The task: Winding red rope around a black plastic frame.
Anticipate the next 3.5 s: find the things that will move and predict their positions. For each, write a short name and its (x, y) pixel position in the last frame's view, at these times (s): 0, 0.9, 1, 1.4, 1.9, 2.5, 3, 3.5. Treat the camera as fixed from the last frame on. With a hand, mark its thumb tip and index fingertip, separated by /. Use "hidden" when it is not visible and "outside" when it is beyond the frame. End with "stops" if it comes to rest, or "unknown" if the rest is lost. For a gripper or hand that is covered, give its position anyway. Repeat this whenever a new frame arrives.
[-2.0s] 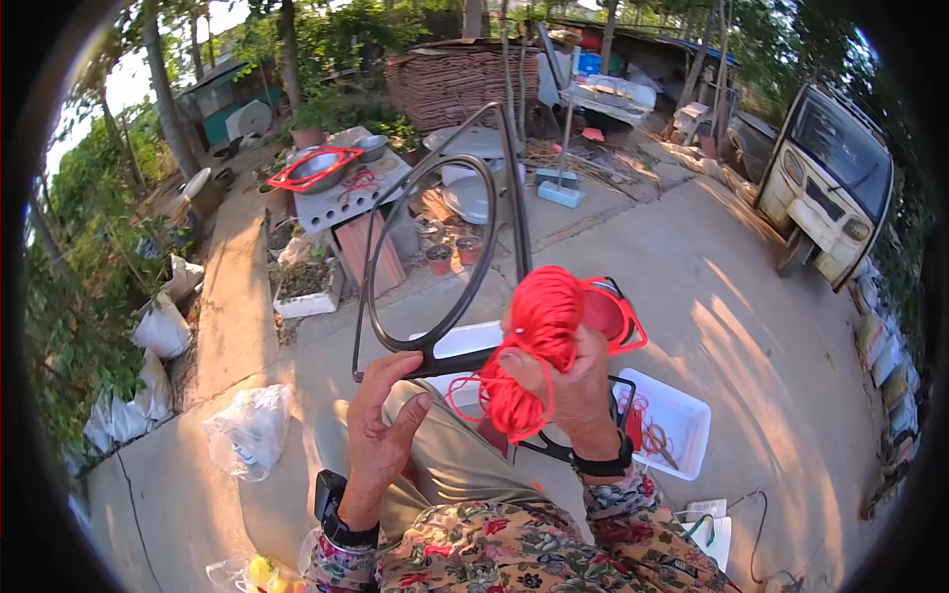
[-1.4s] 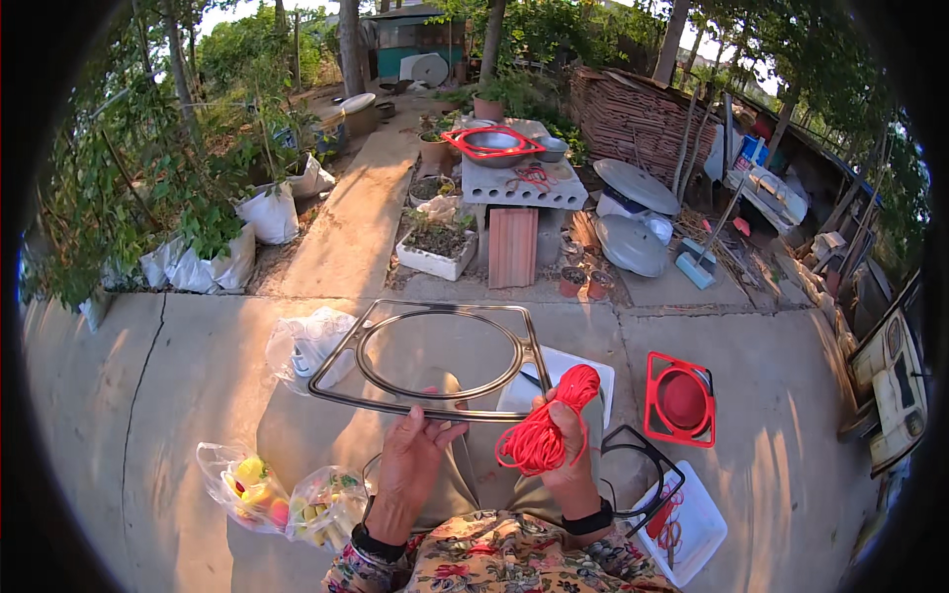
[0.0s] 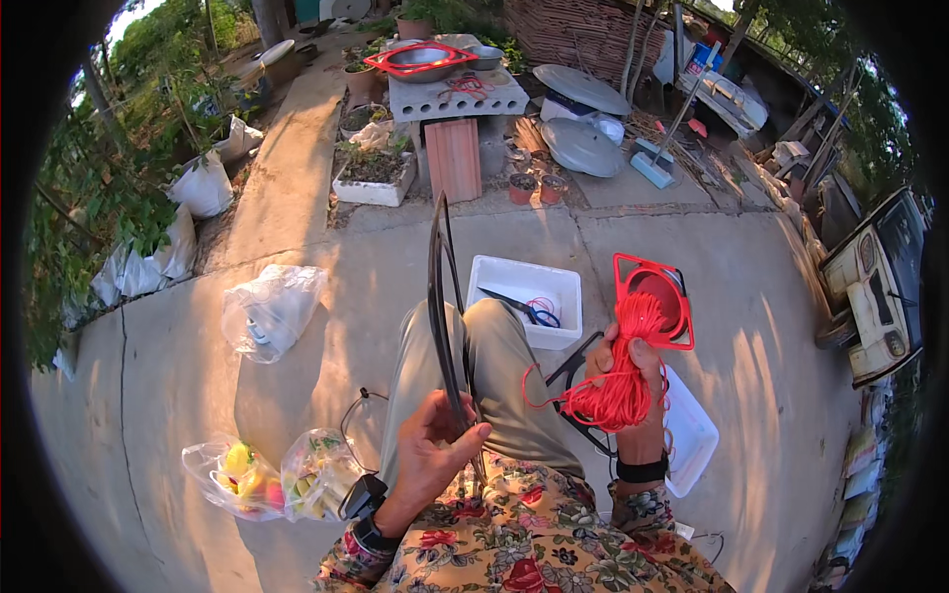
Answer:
black plastic frame: (452, 341) (504, 349) (513, 337) stops
red rope bundle: (623, 371) (612, 351) (627, 344) (686, 339) (648, 319) (696, 344) (711, 382) (649, 422)
left hand: (488, 428)/(470, 402) (486, 400)/(491, 382) (482, 400)/(486, 387) (593, 434)/(601, 363) (475, 449)/(478, 443) (439, 419)/(436, 417) (476, 393)/(474, 386) (584, 443)/(592, 429)
right hand: (639, 341)/(615, 331) (629, 315)/(604, 312) (644, 302)/(612, 301) (726, 293)/(674, 292) (647, 300)/(636, 292) (707, 335)/(682, 316) (729, 362)/(712, 360) (618, 443)/(625, 420)

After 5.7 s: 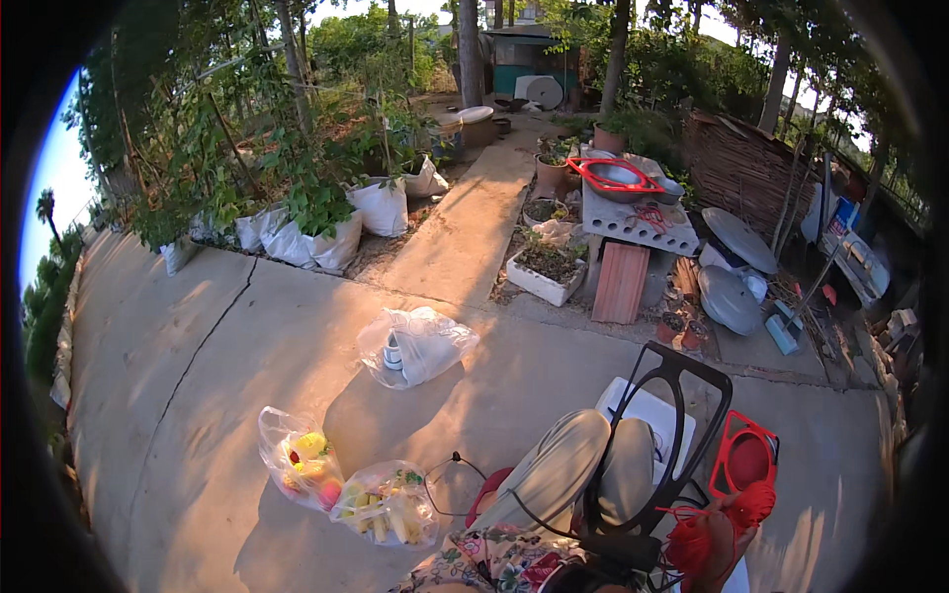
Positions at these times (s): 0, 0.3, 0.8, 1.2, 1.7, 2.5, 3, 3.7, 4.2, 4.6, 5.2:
black plastic frame: (652, 442) (652, 442) (652, 441) (609, 449) (643, 462) (624, 368) (607, 311) (562, 287) (576, 273) (577, 272) (563, 288)
red rope bundle: (715, 529) (725, 510) (721, 525) (690, 541) (650, 488) (634, 380) (608, 311) (554, 306) (556, 310) (557, 313) (559, 317)
red rope-wrapped frame: (615, 175) (615, 175) (615, 175) (615, 175) (615, 175) (615, 175) (615, 175) (615, 175) (615, 176) (615, 181) (635, 236)
right hand: (710, 508)/(728, 491) (724, 500)/(737, 486) (720, 510)/(732, 500) (683, 529)/(686, 521) (640, 494)/(660, 465) (634, 361)/(625, 367) (607, 298)/(600, 307) (612, 200)/(609, 201) (605, 191)/(605, 194) (616, 190)/(613, 194) (686, 271)/(671, 264)

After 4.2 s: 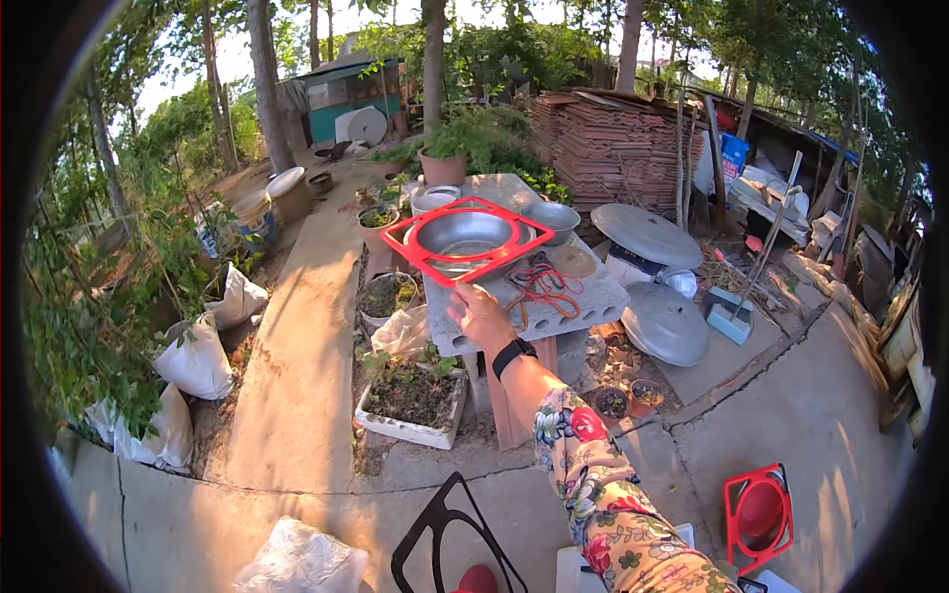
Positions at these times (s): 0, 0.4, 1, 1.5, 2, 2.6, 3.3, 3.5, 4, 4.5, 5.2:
black plastic frame: (460, 551) (461, 546) outside outside outside outside outside outside outside outside outside
red rope-wrapped frame: (467, 237) (469, 244) (540, 367) (651, 462) (736, 560) (746, 560) (828, 517) (820, 532) (848, 477) (763, 519) (763, 520)
right hand: (457, 280)/(458, 279) (475, 269)/(472, 275) (655, 411)/(628, 415) (776, 502)/(757, 509) (776, 560)/(769, 573) (823, 573)/(805, 580) unknown

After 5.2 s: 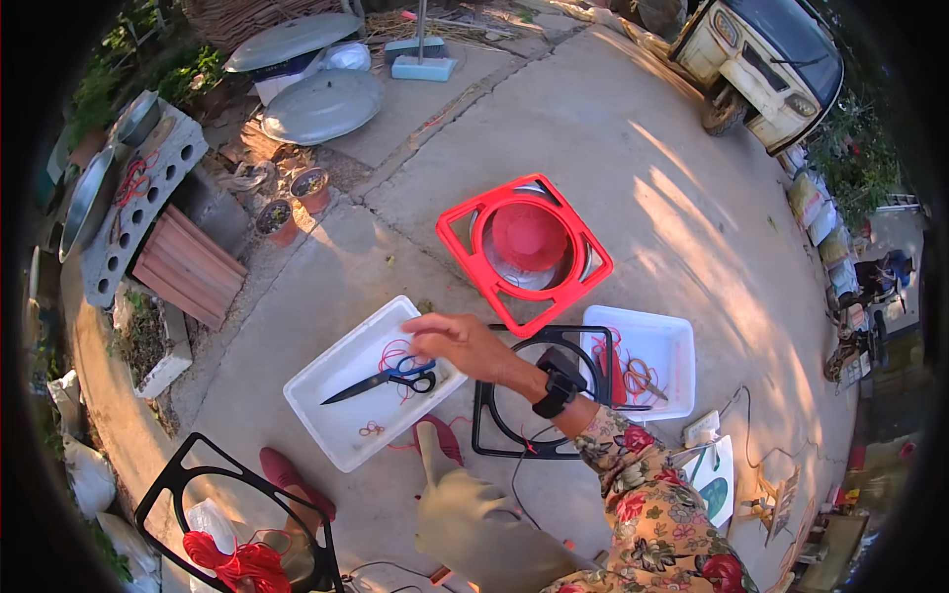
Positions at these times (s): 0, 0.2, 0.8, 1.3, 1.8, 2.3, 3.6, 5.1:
black plastic frame: (237, 526) (240, 523) (240, 572) outside outside outside outside outside
red rope bundle: (240, 563) (240, 556) (248, 583) outside outside outside outside outside
left hand: (242, 579)/(237, 566) (247, 571)/(235, 558) (254, 590)/(244, 574) outside outside unknown

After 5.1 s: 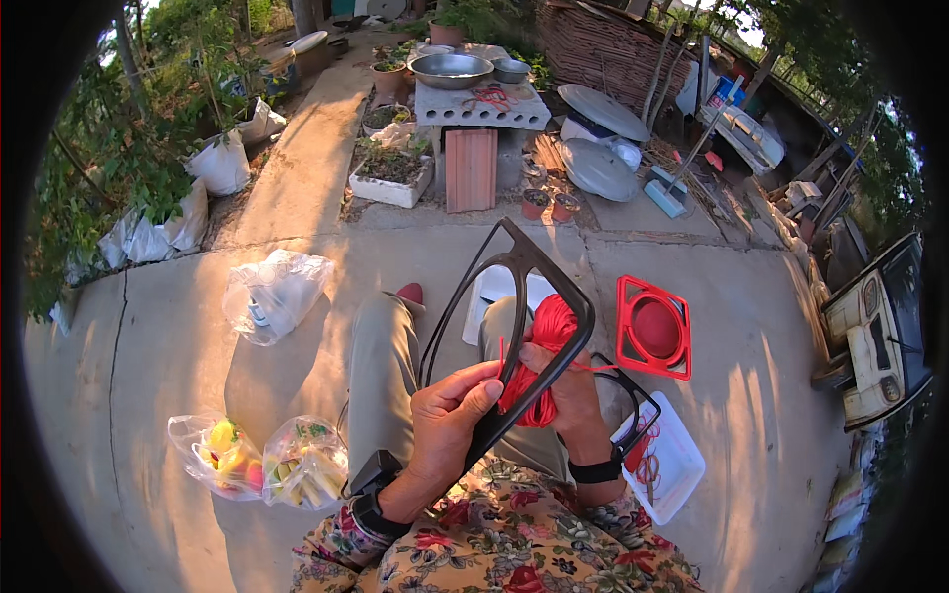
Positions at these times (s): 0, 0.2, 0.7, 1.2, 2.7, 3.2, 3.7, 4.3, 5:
black plastic frame: (501, 344) (515, 354) (542, 354) (543, 364) (582, 391) (477, 325) (415, 308) (423, 255) (422, 258)
red rope bundle: (541, 360) (563, 391) (569, 437) (586, 439) (557, 428) (475, 354) (409, 303) (443, 224) (442, 232)
left hand: (494, 379)/(496, 361) (523, 394)/(525, 384) (549, 403)/(547, 395) (550, 408)/(547, 410) (557, 434)/(555, 423) (432, 345)/(462, 317) (372, 293)/(403, 277) (415, 213)/(439, 208) (420, 208)/(442, 207)
right hand: (526, 345)/(528, 333) (547, 383)/(548, 371) (551, 437)/(551, 421) (578, 431)/(578, 417) (565, 423)/(559, 400) (606, 501)/(598, 493) (534, 523)/(529, 519) (564, 590)/(558, 587) (501, 590)/outside

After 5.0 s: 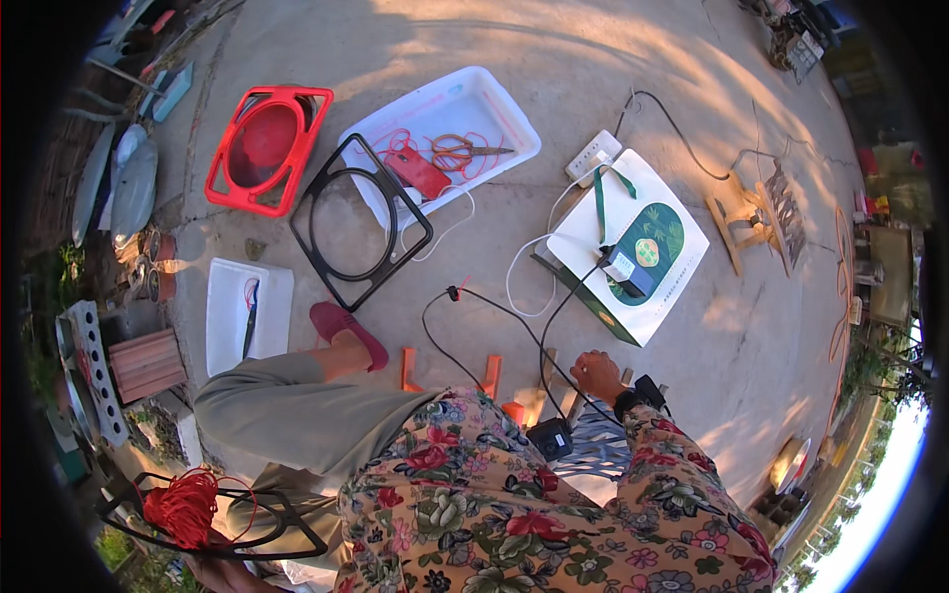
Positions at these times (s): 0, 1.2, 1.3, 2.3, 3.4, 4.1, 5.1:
black plastic frame: (208, 519) (228, 535) (226, 540) (252, 557) (224, 573) (217, 514) (259, 564)
red rope bundle: (184, 507) (222, 523) (221, 526) (246, 543) (229, 562) (229, 475) (140, 361)
left hand: (179, 539)/(169, 513) (222, 563)/(206, 544) (225, 568)/(208, 550) (249, 579)/(231, 553) (236, 577)/(232, 565) (225, 520)/(226, 500) (259, 578)/(252, 557)
right hand: (572, 374)/(577, 373) (581, 402)/(579, 389) (580, 396)/(578, 384) (249, 473)/(250, 478) outside (218, 479)/(221, 464) (92, 321)/(93, 345)

